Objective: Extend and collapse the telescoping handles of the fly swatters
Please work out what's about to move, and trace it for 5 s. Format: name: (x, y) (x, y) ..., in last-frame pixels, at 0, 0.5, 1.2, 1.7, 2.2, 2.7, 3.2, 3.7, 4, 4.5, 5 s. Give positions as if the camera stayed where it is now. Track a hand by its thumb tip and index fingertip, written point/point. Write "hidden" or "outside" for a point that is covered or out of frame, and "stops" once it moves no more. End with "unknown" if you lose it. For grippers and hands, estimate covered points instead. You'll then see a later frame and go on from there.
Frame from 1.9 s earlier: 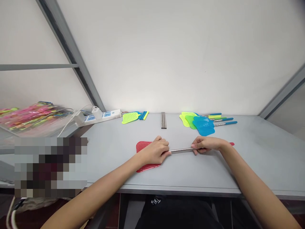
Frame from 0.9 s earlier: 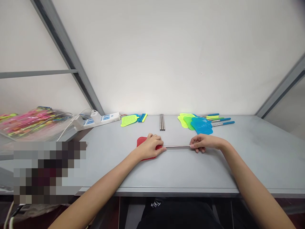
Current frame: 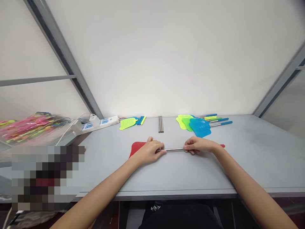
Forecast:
red fly swatter with metal telescoping handle: (175, 149) (172, 149) (165, 144) (161, 140) (162, 142) (161, 142) (161, 143) (163, 142) (161, 142) stops
left hand: (166, 152)/(162, 154) (164, 150)/(163, 153) (155, 142)/(155, 146) (153, 141)/(153, 146) (154, 143)/(152, 148) (154, 142)/(152, 148) (153, 143)/(153, 149) (156, 142)/(155, 146) (155, 141)/(153, 147) stops
right hand: (184, 148)/(189, 153) (185, 144)/(192, 150) (192, 140)/(197, 147) (199, 140)/(201, 143) (197, 136)/(199, 142) (195, 137)/(199, 143) (195, 138)/(200, 147) (195, 136)/(203, 146) (195, 139)/(196, 144) (193, 141)/(199, 148) (192, 140)/(197, 150)

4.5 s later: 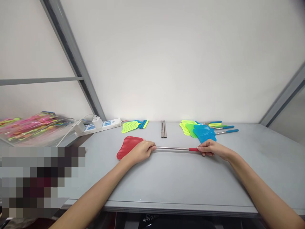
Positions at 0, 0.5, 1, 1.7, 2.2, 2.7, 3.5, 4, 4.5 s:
red fly swatter with metal telescoping handle: (163, 148) (163, 149) (165, 150) (166, 150) (167, 151) (168, 152) (162, 150) stops
left hand: (156, 147)/(155, 153) (156, 147)/(156, 153) (158, 148)/(156, 155) (159, 148)/(157, 155) (160, 150)/(159, 156) (159, 150)/(159, 156) (159, 150)/(153, 156) (160, 152)/(154, 157) (162, 151)/(156, 156)
right hand: (198, 149)/(205, 156) (197, 147)/(202, 158) (197, 146)/(199, 157) (197, 150)/(200, 156) (198, 153)/(202, 160) (199, 153)/(203, 164) (201, 148)/(205, 154) stops

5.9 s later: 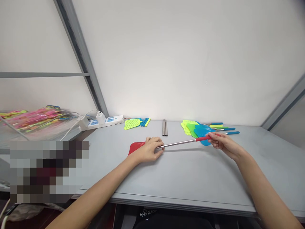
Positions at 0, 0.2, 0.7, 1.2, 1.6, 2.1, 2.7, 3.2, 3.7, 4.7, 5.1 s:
red fly swatter with metal telescoping handle: (172, 144) (175, 143) (176, 143) (175, 140) (175, 140) (175, 141) (174, 141) (174, 143) (174, 135) (176, 155) (175, 155)
left hand: (163, 151)/(164, 151) (162, 149)/(163, 151) (163, 148)/(163, 149) (161, 144)/(161, 146) (161, 144)/(161, 146) (160, 147)/(162, 147) (158, 148)/(160, 146) (157, 148)/(159, 146) (175, 169)/(182, 168) (176, 160)/(180, 158) (175, 159)/(180, 151)
right hand: (210, 134)/(207, 137) (215, 130)/(212, 132) (218, 127)/(215, 130) (216, 128)/(214, 130) (215, 129)/(213, 131) (216, 128)/(214, 131) (215, 128)/(213, 131) (215, 129)/(213, 132) (214, 129)/(213, 131) (210, 129)/(208, 134) (207, 131)/(205, 133)

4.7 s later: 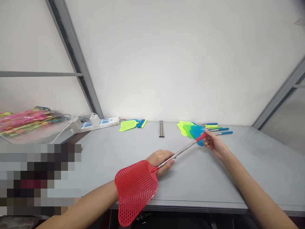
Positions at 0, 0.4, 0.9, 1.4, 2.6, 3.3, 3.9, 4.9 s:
red fly swatter with metal telescoping handle: (173, 156) (172, 156) (173, 157) (162, 141) (163, 144) (164, 138) (168, 140) (167, 141)
left hand: (173, 162)/(176, 159) (172, 161)/(177, 152) (179, 157)/(183, 167) (158, 133)/(161, 139) (161, 136)/(163, 139) (152, 133)/(158, 132) (156, 138)/(163, 138) (154, 138)/(160, 141)
right hand: (205, 130)/(204, 135) (202, 132)/(201, 134) (190, 128)/(186, 128) (197, 134)/(198, 134) (193, 137)/(197, 143) (200, 135)/(203, 140) stops

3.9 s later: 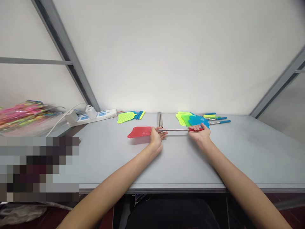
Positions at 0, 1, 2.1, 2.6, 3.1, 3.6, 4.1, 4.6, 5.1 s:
left hand: (153, 128)/(161, 128) (152, 129)/(157, 131) (153, 128)/(158, 130) (154, 126)/(158, 131) (155, 127)/(158, 131) (154, 127)/(158, 131) (160, 127)/(158, 132) (167, 127)/(164, 131) (175, 131)/(175, 140)

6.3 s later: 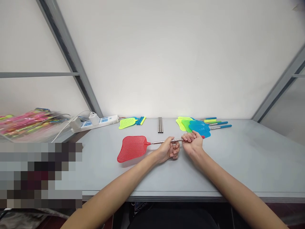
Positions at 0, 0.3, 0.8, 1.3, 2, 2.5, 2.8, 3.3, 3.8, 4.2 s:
red fly swatter with metal telescoping handle: (166, 142) (167, 140) (169, 135) (166, 137) (164, 140) (166, 137) (166, 137) (167, 137) (168, 136) (169, 134)
left hand: (176, 138)/(177, 147) (173, 133)/(176, 143) (158, 129)/(166, 133) (154, 134)/(159, 134) (152, 136)/(158, 135) (154, 134)/(160, 134) (154, 134)/(159, 134) (156, 133)/(159, 134) (154, 132)/(160, 134) (155, 131)/(160, 129)
right hand: (192, 131)/(195, 139) (193, 129)/(196, 137) (200, 128)/(203, 135) (196, 131)/(200, 137) (194, 134)/(198, 141) (196, 131)/(200, 137) (196, 131)/(200, 137) (198, 130)/(201, 137) (199, 130)/(203, 136) (201, 130)/(204, 136)

